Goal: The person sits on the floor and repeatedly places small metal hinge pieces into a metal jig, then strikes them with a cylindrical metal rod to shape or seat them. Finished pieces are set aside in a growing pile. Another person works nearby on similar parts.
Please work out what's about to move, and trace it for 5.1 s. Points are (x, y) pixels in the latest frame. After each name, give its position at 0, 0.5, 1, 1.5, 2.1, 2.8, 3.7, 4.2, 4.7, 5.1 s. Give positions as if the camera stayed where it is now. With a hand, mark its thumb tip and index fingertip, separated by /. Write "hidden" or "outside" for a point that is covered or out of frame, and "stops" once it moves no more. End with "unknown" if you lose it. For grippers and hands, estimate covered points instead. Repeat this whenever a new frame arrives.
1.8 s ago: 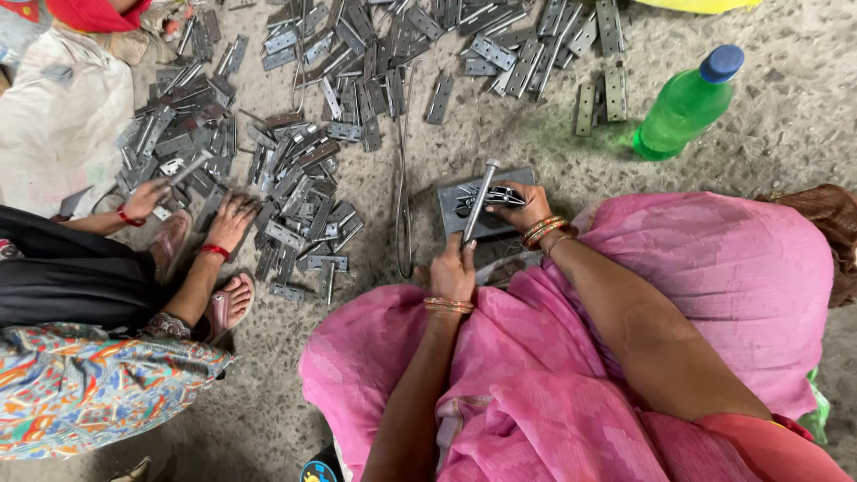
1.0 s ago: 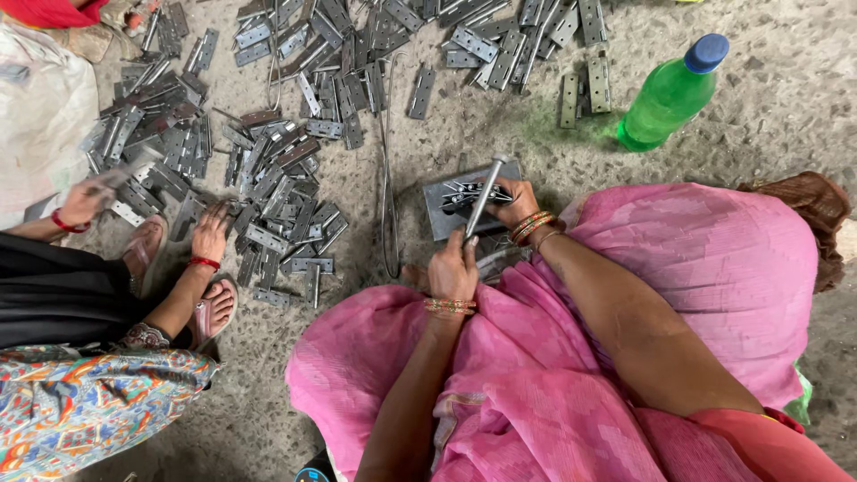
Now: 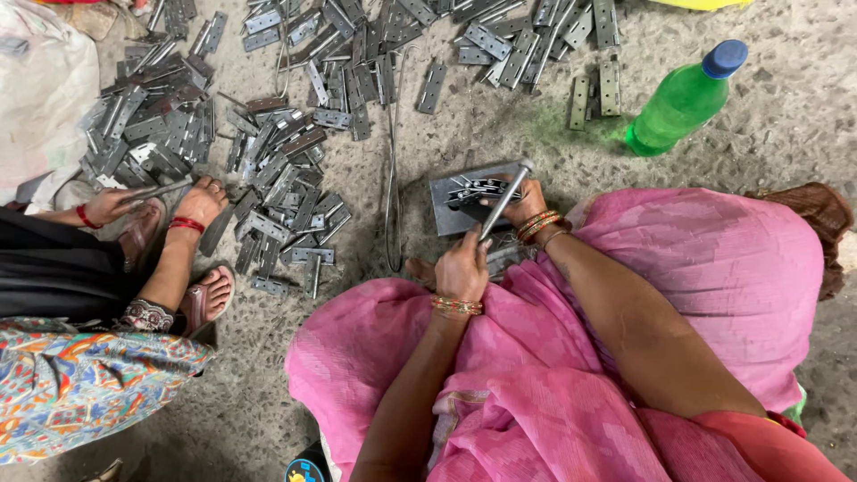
long steel bolt rod: (503, 202) (463, 191) (426, 182) stops
stack of steel hinges: (482, 191) (484, 191) (486, 191) (496, 183) (507, 174) (532, 168) (350, 258) outside hidden hidden
left hand: (484, 240)/(479, 219) (457, 235)/(449, 221) (431, 213)/(417, 198) (494, 198)/(484, 166) (505, 177)/(502, 174) (534, 189)/(530, 170) (363, 278)/(359, 252) outside outside/(76, 477) (336, 198)/(337, 196)
right hand: (475, 201)/(481, 174) (476, 200)/(479, 179) (480, 198)/(481, 176) (484, 193)/(485, 170) (501, 174)/(508, 170) (544, 169)/(552, 156) (445, 210)/(418, 179) (484, 119)/(474, 102) (561, 93)/(562, 80) (597, 118)/(596, 104)

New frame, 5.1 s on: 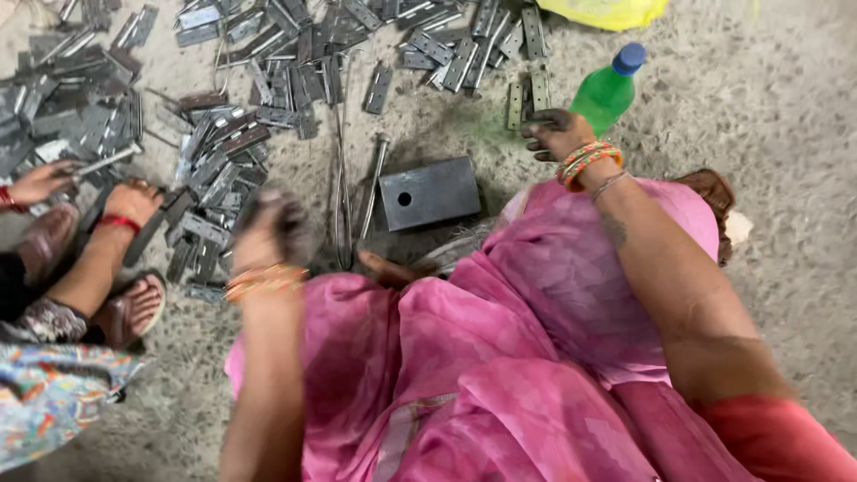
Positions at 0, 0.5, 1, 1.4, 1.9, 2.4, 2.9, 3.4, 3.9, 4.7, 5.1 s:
steel hinge: (378, 88) (378, 88) (384, 60) (391, 31) (438, 182) (458, 155) (493, 147) (513, 115) (521, 106) (536, 127) (520, 151)
thin metal hinge pin: hidden hidden hidden hidden hidden (572, 92) (572, 92) (582, 107) (563, 69) (446, 195) (467, 187)
left hand: (279, 196)/(279, 195) (428, 121)/(431, 112) (389, 97)/(374, 85) (391, 53)/(376, 56) (438, 201)/(428, 191) (453, 176)/(456, 173) (477, 170)/(474, 160) (567, 105)/(583, 92) (554, 76)/(552, 64) (446, 200)/(449, 191) (472, 193)/(471, 182)
right hand: (531, 124)/(530, 112) (509, 116)/(519, 99) (499, 134)/(512, 111) (497, 130)/(505, 111) (473, 168)/(480, 150) (465, 153)/(471, 130) (484, 144)/(489, 144) (501, 105)/(504, 106) (511, 97)/(524, 71) (528, 108)/(529, 97) (522, 118)/(509, 130)

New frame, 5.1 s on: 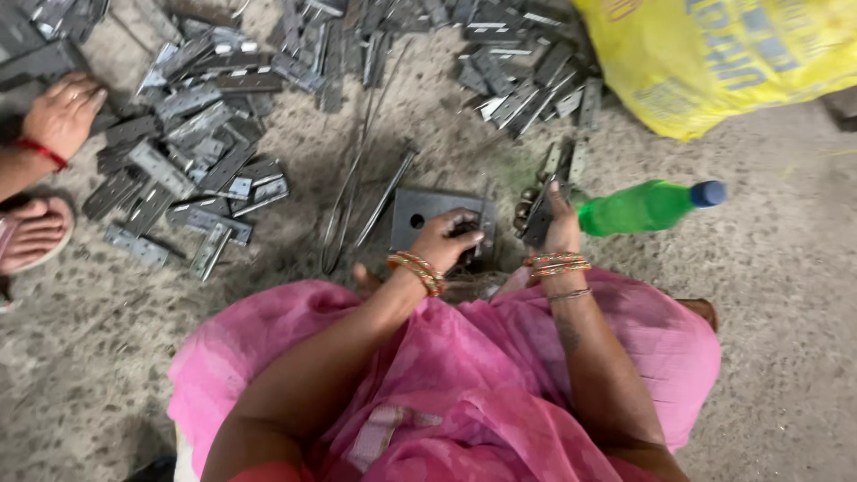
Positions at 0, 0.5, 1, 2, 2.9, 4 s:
long steel bolt rod: (384, 195) (384, 195) (384, 195) (384, 195) (384, 195) (394, 179)
steel hinge: (542, 214) (532, 222) (563, 207) (558, 209) (549, 203) (508, 207)
thin metal hinge pin: (479, 230) (506, 226) (523, 237) (523, 239) (500, 225) (481, 217)
left hand: (479, 235)/(480, 223) (495, 256)/(498, 239) (504, 264)/(509, 258) (503, 263)/(507, 257) (484, 242)/(489, 228) (368, 203)/(364, 194)
right hand: (554, 183)/(536, 187) (551, 192)/(531, 186) (579, 184)/(562, 173) (581, 188)/(564, 182) (567, 184)/(561, 168) (485, 206)/(483, 199)

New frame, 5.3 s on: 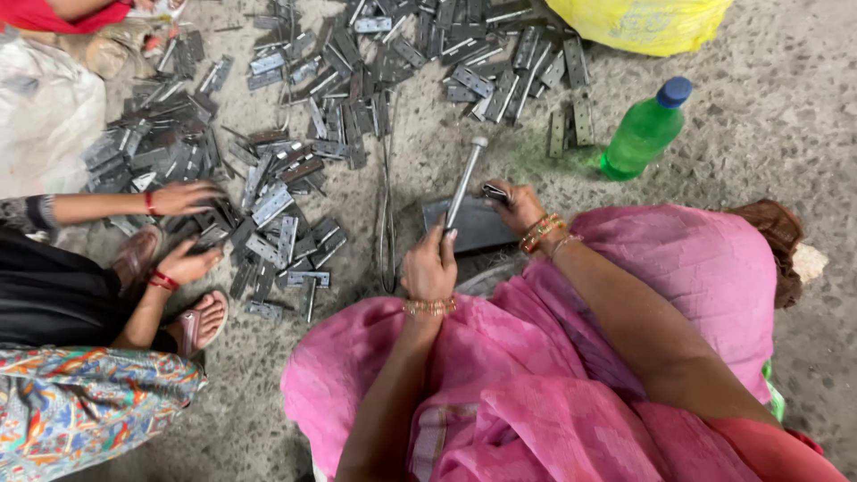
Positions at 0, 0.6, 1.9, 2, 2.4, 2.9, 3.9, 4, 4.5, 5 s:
long steel bolt rod: (463, 185) (471, 185) (398, 214) (401, 229) stops
metal jig block with a hole: (470, 222) (470, 222) (470, 222) (473, 221) (481, 224) (517, 203) (502, 198) stops
steel hinge: (497, 194) (498, 201) (555, 184) (571, 167) (582, 162) (573, 154) (542, 158) (534, 165) (505, 187) (522, 206)
left hand: (452, 234)/(447, 214) (458, 240)/(451, 218) (421, 246)/(413, 228) (442, 257)/(443, 215) (474, 279)/(464, 218) (500, 259)/(499, 199) (485, 207)/(486, 212) (490, 209)/(490, 212) (502, 204)/(506, 209) (500, 205)/(488, 196)
right hand: (485, 200)/(478, 184) (482, 208)/(479, 194) (552, 162)/(553, 167) (567, 149)/(562, 148) (576, 157)/(563, 154) (571, 153)/(563, 152) (532, 143)/(534, 154) (523, 157)/(525, 163) (516, 181)/(520, 176) (532, 202)/(529, 179)

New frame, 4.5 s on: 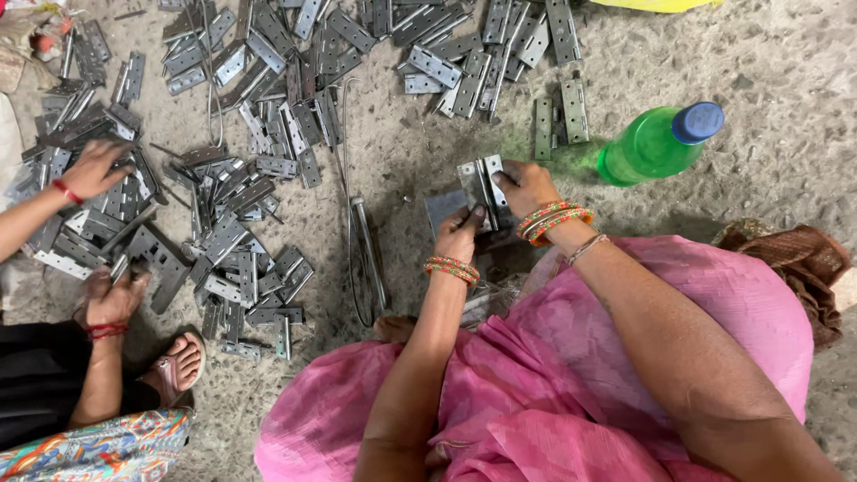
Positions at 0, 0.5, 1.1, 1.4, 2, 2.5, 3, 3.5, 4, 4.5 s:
steel hinge: (483, 191) (506, 205) (504, 210) (504, 210) (504, 210) (504, 210) (504, 210) (504, 210) hidden hidden
steel hinge: (471, 83) (471, 83) (471, 83) (472, 81) (432, 184) (490, 201) (483, 200) (474, 211) (495, 214) (495, 214)
left hand: (484, 204)/(489, 206) (481, 205)/(467, 195) (475, 103)/(456, 81) (476, 111)/(463, 89) (440, 215)/(424, 203) (490, 231)/(477, 219) (472, 218)/(473, 216) (478, 233)/(472, 231) (469, 181)/(456, 170) (465, 116)/(449, 85)
right hand: (498, 176)/(502, 166) (519, 192)/(513, 165) (526, 198)/(521, 168) (526, 196)/(521, 165) (521, 164)/(514, 145) (481, 197)/(504, 174) (495, 188)/(492, 159) (515, 182)/(518, 153) (516, 189)/(518, 158) (509, 185)/(511, 153)

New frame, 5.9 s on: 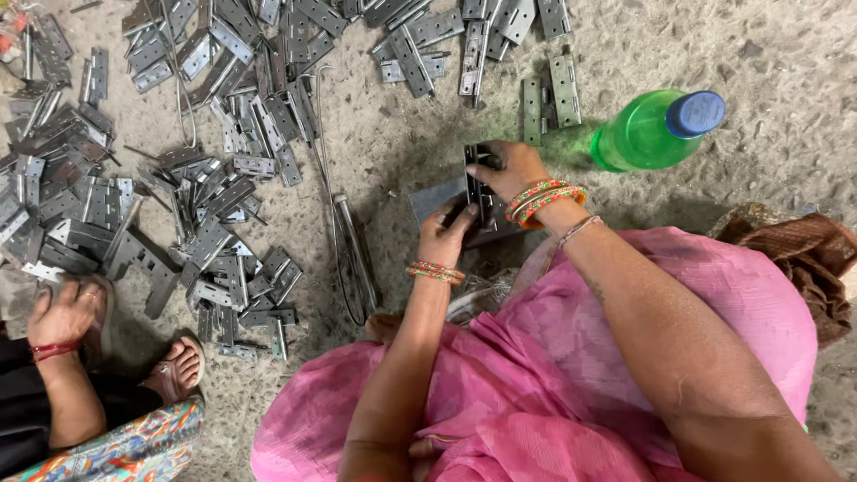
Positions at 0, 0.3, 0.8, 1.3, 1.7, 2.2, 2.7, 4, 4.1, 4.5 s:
shiny steel hinge: (475, 185) (480, 184) (465, 188) (455, 197) (477, 203) (475, 207) (475, 207) hidden hidden hidden
steel hinge: (473, 59) (473, 59) (473, 59) (473, 59) (473, 59) (475, 51) (448, 96) (464, 186) stops
left hand: (474, 209)/(473, 195) (469, 218)/(464, 183) (454, 210)/(447, 196) (461, 225)/(454, 207) (470, 210)/(465, 196) (486, 78)/(460, 52) (449, 114)/(445, 104) (454, 203)/(459, 197) (449, 201)/(457, 198) (442, 201)/(445, 197)
right hand: (472, 171)/(482, 150) (481, 170)/(483, 150) (476, 175)/(468, 155) (504, 171)/(494, 140) (509, 184)/(499, 152) (497, 192)/(497, 153) (500, 188)/(499, 153) (458, 177)/(473, 146) (456, 180)/(468, 148) (473, 179)/(464, 150)

